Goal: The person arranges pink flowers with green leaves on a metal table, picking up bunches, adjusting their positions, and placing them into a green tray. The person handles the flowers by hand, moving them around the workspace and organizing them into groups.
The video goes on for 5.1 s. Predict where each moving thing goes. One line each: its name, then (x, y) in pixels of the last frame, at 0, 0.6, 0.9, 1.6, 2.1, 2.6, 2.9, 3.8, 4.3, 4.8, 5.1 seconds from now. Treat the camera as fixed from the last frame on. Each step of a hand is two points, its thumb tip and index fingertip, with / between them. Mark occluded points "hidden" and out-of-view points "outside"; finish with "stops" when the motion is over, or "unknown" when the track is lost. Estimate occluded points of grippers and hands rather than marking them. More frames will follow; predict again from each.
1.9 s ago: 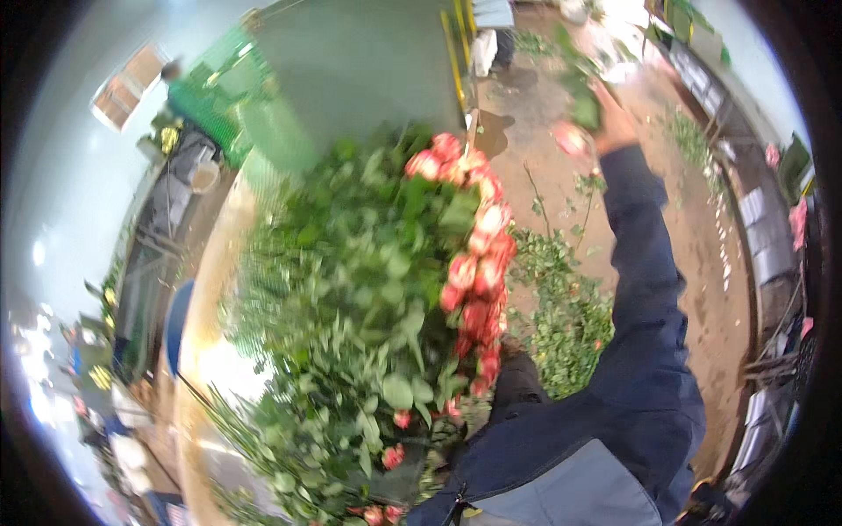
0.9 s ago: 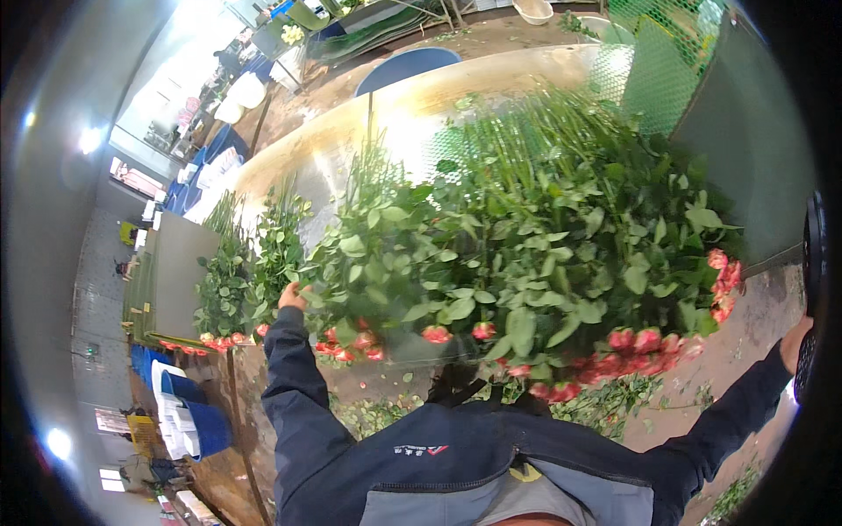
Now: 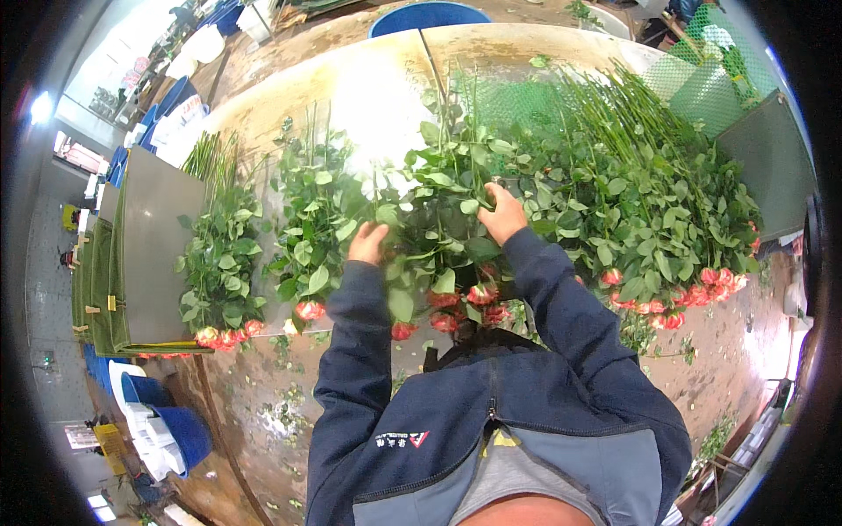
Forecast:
leafy pink rose stem: hidden hidden (377, 235) (349, 242) (86, 323) hidden hidden hidden hidden hidden hidden
small bunch of pink roses: (447, 217) (450, 222) (448, 219) (458, 204) (477, 189) (479, 205) (479, 205) (450, 203) (443, 208) (365, 233) (326, 239)
left hand: (383, 229)/(374, 222) (373, 232)/(365, 225) (389, 245)/(365, 222) (339, 230)/(342, 216) (67, 309)/(60, 290) (154, 299)/(153, 290) (140, 307)/(140, 301) (412, 216)/(391, 201) (414, 208)/(418, 211) (337, 208)/(361, 201) (313, 253)/(313, 217)
right hand: (477, 204)/(484, 185) (442, 248)/(453, 242) (426, 258)/(439, 250) (411, 242)/(419, 239) (417, 237)/(419, 229) (388, 237)/(397, 237) (371, 241)/(378, 235) (474, 220)/(481, 206) (431, 237)/(436, 215) (419, 204)/(436, 203) (425, 210)/(437, 201)

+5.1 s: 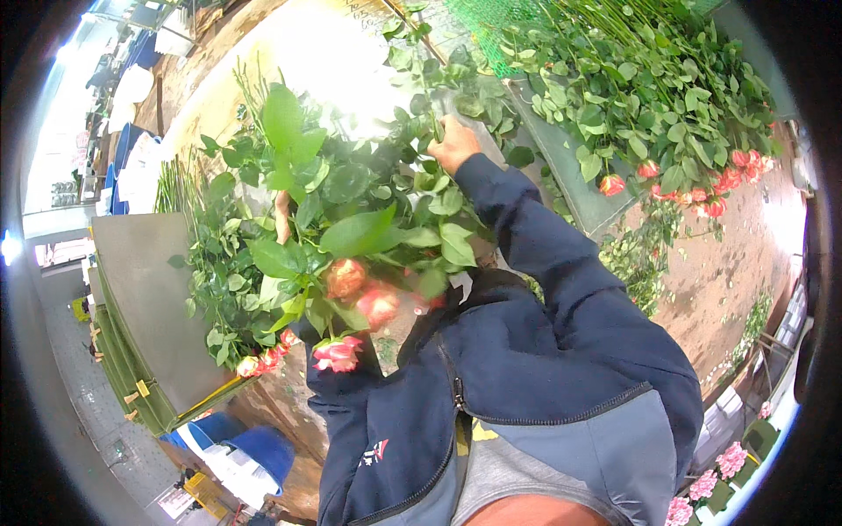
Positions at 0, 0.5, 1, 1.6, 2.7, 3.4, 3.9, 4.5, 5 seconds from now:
small bunch of pink roses: (335, 210) (416, 166) (430, 149) (430, 143) (366, 175) stops
long-stemmed pink rose: hidden hidden hidden (486, 112) (152, 390) (135, 358) (142, 354) hidden hidden
left hand: (328, 237)/(312, 194) (394, 142)/(400, 135) (420, 175)/(386, 157) (439, 167)/(403, 145) (172, 423)/(174, 414) (133, 378)/(129, 370) (151, 354)/(144, 345) (147, 409)/(143, 404) (228, 297)/(222, 282)
right hand: (433, 142)/(443, 128) (426, 97)/(435, 80) (472, 182)/(472, 151) (497, 121)/(476, 121) (318, 223)/(309, 207) (313, 223)/(315, 205) (329, 213)/(330, 203) (414, 173)/(417, 157) (429, 172)/(433, 140)

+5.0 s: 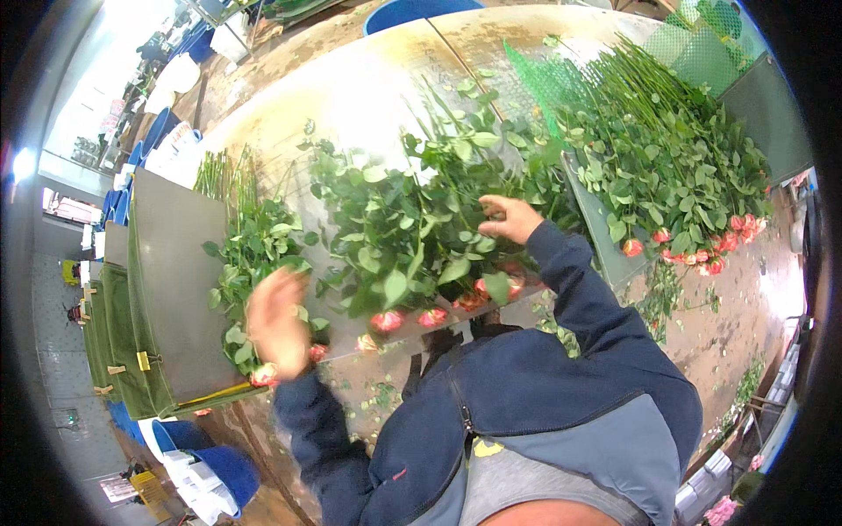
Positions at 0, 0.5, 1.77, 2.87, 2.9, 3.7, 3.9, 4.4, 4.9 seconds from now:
small bunch of pink roses: (460, 217) (481, 215) (486, 211) (481, 204) (479, 203) (468, 197) (464, 205) (462, 202) (473, 207)
single pink rose with leafy stem: hidden hidden hidden hidden hidden (527, 193) (527, 193) (511, 198) (543, 221)
left hand: (284, 295)/(279, 280) (455, 220)/(443, 208) (458, 215)/(448, 208) (451, 219)/(441, 207) (453, 219)/(438, 204) (462, 221)/(435, 207) (460, 224)/(434, 207) (468, 214)/(439, 186) (456, 220)/(441, 190)
right hand: (486, 219)/(489, 192) (508, 200)/(507, 182) (495, 232)/(494, 230) (508, 246)/(508, 226) (510, 243)/(512, 223) (496, 233)/(491, 212) (517, 227)/(509, 211) (487, 223)/(483, 208) (536, 220)/(532, 208)

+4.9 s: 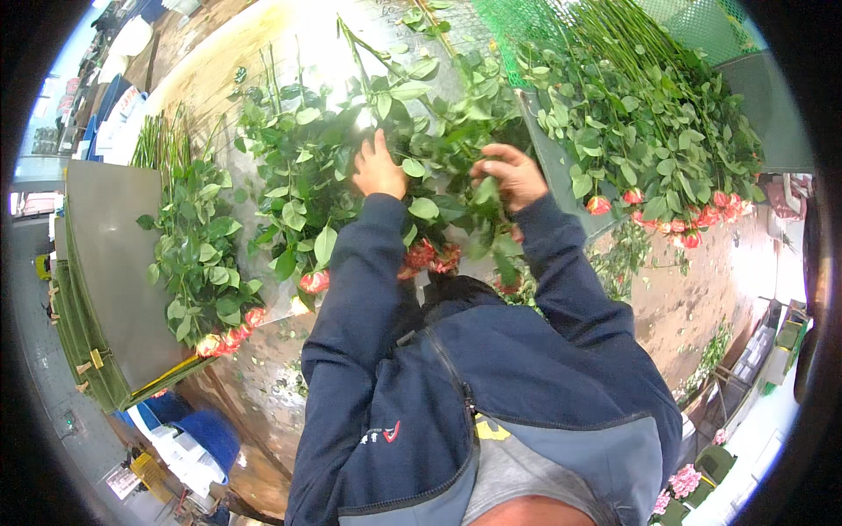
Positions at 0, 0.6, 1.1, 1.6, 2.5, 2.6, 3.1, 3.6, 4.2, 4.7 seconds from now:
small bunch of pink roses: (414, 151) (407, 148) (328, 179) (327, 178) (300, 202) (300, 202) (323, 192) (313, 182) stops
single pink rose with leafy stem: (489, 171) (498, 164) (469, 173) (424, 164) (196, 230) (177, 255) (204, 259) hidden hidden hidden
few leafy pink rose stems: hidden hidden hidden hidden hidden hidden (589, 143) (588, 138) (563, 123) (428, 148)
left hand: (396, 164)/(379, 132) (398, 163)/(377, 129) (306, 174)/(292, 142) (325, 183)/(311, 155) (197, 260)/(192, 237) (169, 280)/(164, 260) (173, 292)/(160, 278) (362, 177)/(356, 150) (529, 132)/(531, 123) (407, 173)/(385, 162)
right hand: (484, 168)/(480, 155) (500, 144)/(495, 130) (450, 154)/(445, 143) (415, 158)/(415, 140) (448, 170)/(444, 164) (453, 169)/(449, 163) (369, 218)/(370, 206) (603, 147)/(611, 147) (557, 169)/(550, 158) (448, 193)/(450, 176)

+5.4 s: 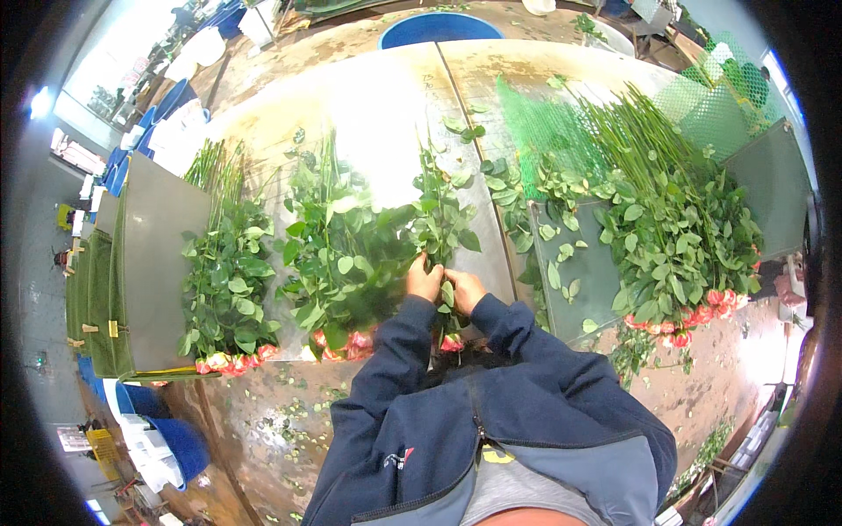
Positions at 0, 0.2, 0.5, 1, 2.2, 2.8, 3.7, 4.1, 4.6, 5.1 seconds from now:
few leafy pink rose stems: (441, 237) (434, 235) (370, 246) (213, 282) (242, 291) hidden hidden hidden hidden hidden
loose green leaves: (539, 243) (539, 243) (539, 243) (539, 243) (539, 210) (564, 231) (580, 304) hidden hidden hidden
large bunch of pink roses: (671, 237) (671, 237) (671, 237) (671, 237) (671, 237) (671, 237) (671, 237) (671, 237) (676, 229) (695, 221)
left hand: (438, 265)/(424, 252) (436, 267)/(425, 253) (381, 265)/(368, 242) (199, 301)/(189, 290) (398, 260)/(390, 241) (492, 187)/(488, 168) (544, 288)/(551, 282) (663, 295)/(667, 287) (687, 233)/(678, 230) (711, 235)/(707, 224)
right hand: (441, 288)/(438, 276) (445, 291)/(439, 276) (472, 270)/(470, 264) (487, 259)/(488, 256) (466, 218)/(471, 197) (551, 312)/(551, 282) (581, 333)/(585, 318) (710, 254)/(725, 239) (696, 246)/(697, 237) (720, 208)/(726, 185)

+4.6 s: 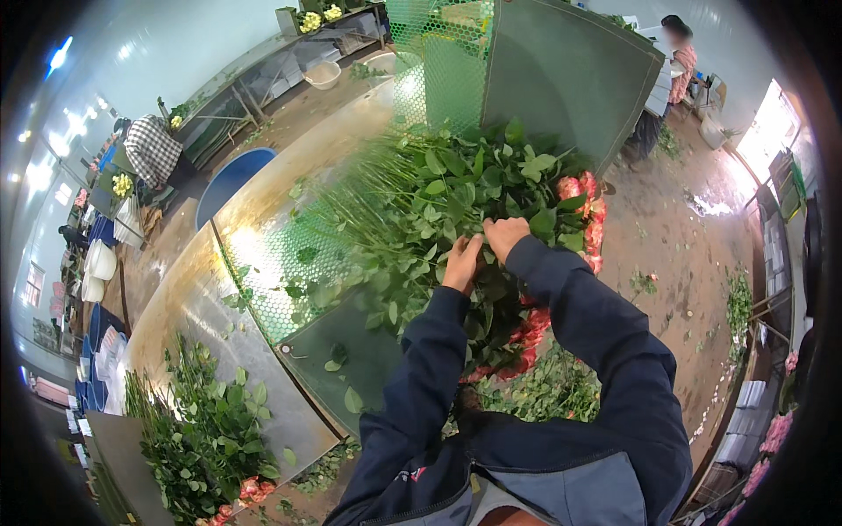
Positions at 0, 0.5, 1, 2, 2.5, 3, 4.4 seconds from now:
large bunch of pink roses: (460, 243) (468, 222) (464, 226) (460, 234) (444, 233) (334, 314) (347, 332)
left hand: (474, 238)/(471, 238) (489, 226)/(481, 215) (524, 241)/(509, 222) (445, 258)/(451, 253) (449, 224)/(472, 220) (318, 318)/(329, 307) (298, 340)/(304, 334)
right hand: (498, 239)/(495, 227) (500, 174)/(500, 138) (523, 170)/(519, 156) (506, 189)/(506, 168) (495, 194)/(487, 187) (352, 308)/(328, 295) (358, 315)/(351, 309)

